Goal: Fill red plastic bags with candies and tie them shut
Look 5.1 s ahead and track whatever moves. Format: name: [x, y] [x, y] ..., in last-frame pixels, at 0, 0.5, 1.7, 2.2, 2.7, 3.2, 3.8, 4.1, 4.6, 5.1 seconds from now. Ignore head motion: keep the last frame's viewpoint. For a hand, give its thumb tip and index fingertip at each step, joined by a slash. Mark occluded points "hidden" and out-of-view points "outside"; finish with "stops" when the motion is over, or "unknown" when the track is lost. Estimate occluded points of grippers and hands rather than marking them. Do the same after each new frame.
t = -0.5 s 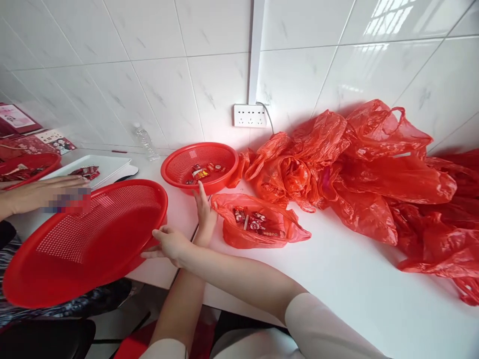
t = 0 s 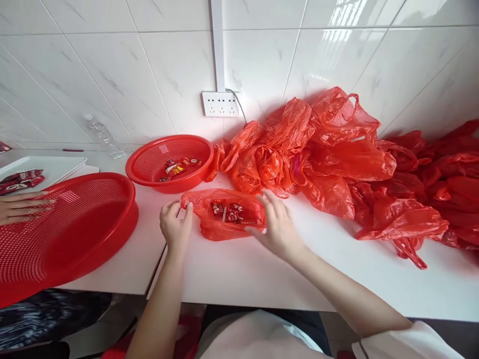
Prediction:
red plastic bag: [227, 216] [266, 188] [281, 206] [271, 208] [270, 207] [278, 227] [379, 199] outside hidden hidden
red plastic bag: [403, 221] [403, 221] [403, 221] [403, 221] [403, 221] [403, 221] [403, 221] [403, 221] [433, 205] [279, 194]
left hand: [189, 205]/[184, 205] [204, 141]/[202, 126] [266, 187]/[273, 189] [252, 187]/[251, 189] [220, 207]/[214, 216] [235, 235]/[237, 201] [239, 225]/[240, 208] [240, 226]/[241, 208] [240, 226]/[241, 209] [248, 200]/[256, 195]
right hand: [251, 228]/[253, 211] [315, 125]/[309, 132] [290, 167]/[276, 164] [272, 170]/[263, 172] [302, 179]/[298, 187] [274, 207]/[277, 190] [383, 177]/[380, 177] outside/[471, 140] [382, 210]/[375, 199] [296, 226]/[283, 201]

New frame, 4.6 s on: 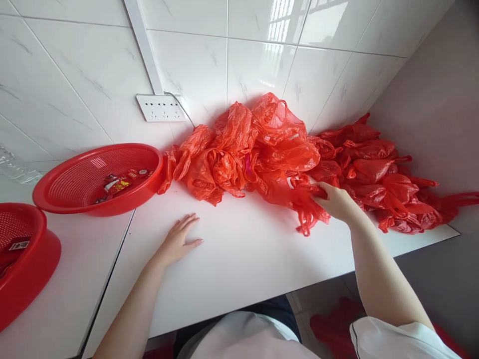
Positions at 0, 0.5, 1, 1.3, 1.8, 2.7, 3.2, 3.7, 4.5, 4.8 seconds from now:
red plastic bag: [305, 202] [199, 211] [185, 235] [182, 239] [191, 253] [209, 243] [215, 238] [203, 238] [193, 248] [187, 249]
left hand: [200, 238]/[201, 220] [192, 215]/[205, 205] [189, 227]/[201, 217] [155, 228]/[166, 224] [189, 261]/[203, 256] [182, 250]/[200, 225] [205, 241]/[204, 242] [184, 249]/[183, 243] [188, 259]/[196, 230] [186, 235]/[192, 222]
right hand: [313, 198]/[309, 189] [238, 231]/[223, 210] [210, 219]/[200, 200] [224, 219]/[234, 216] [230, 231]/[220, 235] [225, 245]/[233, 248] [227, 231]/[225, 235] unknown

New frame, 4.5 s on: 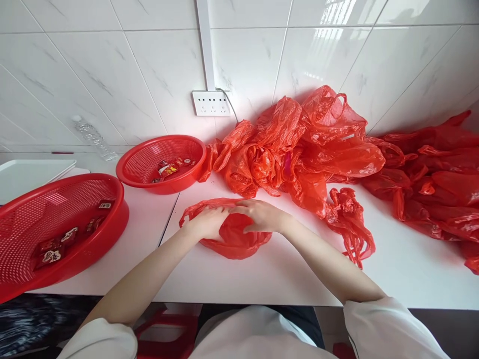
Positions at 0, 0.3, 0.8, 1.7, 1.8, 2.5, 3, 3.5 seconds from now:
red plastic colander: [162, 164] [162, 164] [164, 161] [234, 122] [244, 132] [236, 164] [222, 175] [278, 122]
red plastic bag: [231, 230] [227, 230] [223, 221] [230, 227] [230, 227] [232, 226] [232, 227] [209, 221]
bunch of wrapped candies: [170, 169] [170, 169] [172, 167] [233, 172] [242, 177] [241, 193] [231, 209] [222, 224]
left hand: [222, 240]/[230, 216] [225, 218]/[229, 207] [184, 184]/[184, 182] [211, 213]/[205, 198] [200, 217]/[178, 203] [198, 202]/[196, 207] [199, 202]/[198, 207] [162, 210]/[143, 198]
right hand: [246, 231]/[230, 212] [249, 228]/[236, 210] [241, 215]/[235, 212] [266, 179]/[267, 171] [276, 182]/[276, 175] [283, 201]/[284, 200] [280, 212]/[296, 177] [310, 182]/[317, 172]

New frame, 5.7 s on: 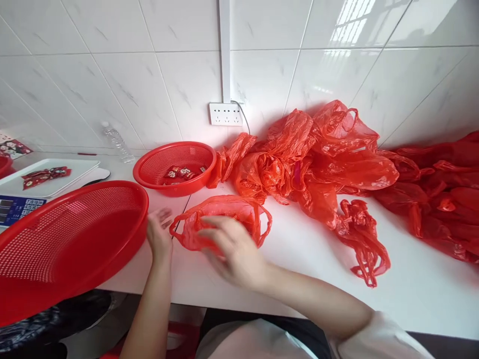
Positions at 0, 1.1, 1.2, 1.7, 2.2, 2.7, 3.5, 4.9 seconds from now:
red plastic bag: [221, 219] [266, 194] [271, 200] [270, 210] [256, 207] [263, 205] [267, 201] hidden
right hand: [205, 255]/[197, 236] [300, 143]/[299, 147] [285, 156]/[284, 158] [278, 185]/[274, 178] [282, 200]/[276, 197] [273, 172]/[261, 168] [317, 185]/[310, 184] unknown

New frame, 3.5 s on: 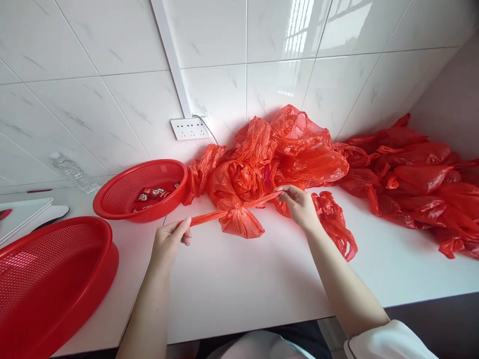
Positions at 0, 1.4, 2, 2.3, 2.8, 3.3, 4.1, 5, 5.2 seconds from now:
red plastic bag: [333, 219] hidden [252, 231] [217, 211] [222, 217] [224, 224] [223, 234] [224, 236] [222, 239]
red plastic bag: hidden hidden [271, 243] [260, 247] [253, 225] hidden hidden hidden hidden
left hand: [192, 220]/[189, 238] [208, 225]/[208, 230] [250, 238]/[250, 219] [214, 217]/[217, 221] [208, 214]/[214, 214] [187, 220]/[184, 214] [206, 247]/[205, 244] [198, 249]/[212, 225] [214, 243]/[219, 234]

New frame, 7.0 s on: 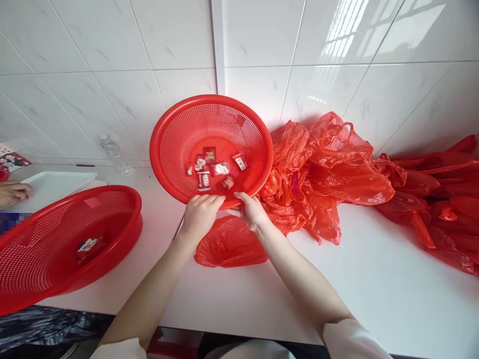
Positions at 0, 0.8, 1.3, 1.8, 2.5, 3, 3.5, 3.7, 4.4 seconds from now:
red plastic colander: [212, 152] [245, 159] [248, 166] [233, 183] [239, 157] [46, 285] [35, 275] [32, 272] [68, 253]
red plastic colander: [67, 245] [67, 245] [67, 245] [67, 245] [85, 226] [133, 197] [161, 181] stops
red plastic bag: [231, 244] [242, 245] [241, 237] [236, 240] [233, 237] [233, 237] [233, 237] [233, 237] [237, 236]
bunch of wrapped candies: [216, 172] [257, 193] [259, 196] [233, 233] stops
bunch of wrapped candies: [90, 246] [90, 246] [90, 246] [90, 246] [102, 228] [145, 200] [173, 182] stops
left hand: [213, 204]/[223, 198] [208, 227]/[206, 230] [206, 208]/[207, 210] [206, 209]/[206, 214] [172, 207]/[151, 201] unknown
right hand: [233, 192]/[232, 190] [289, 200]/[289, 195] [292, 204]/[293, 200] [291, 212]/[298, 187] [282, 198]/[279, 195] [144, 262]/[145, 254] unknown

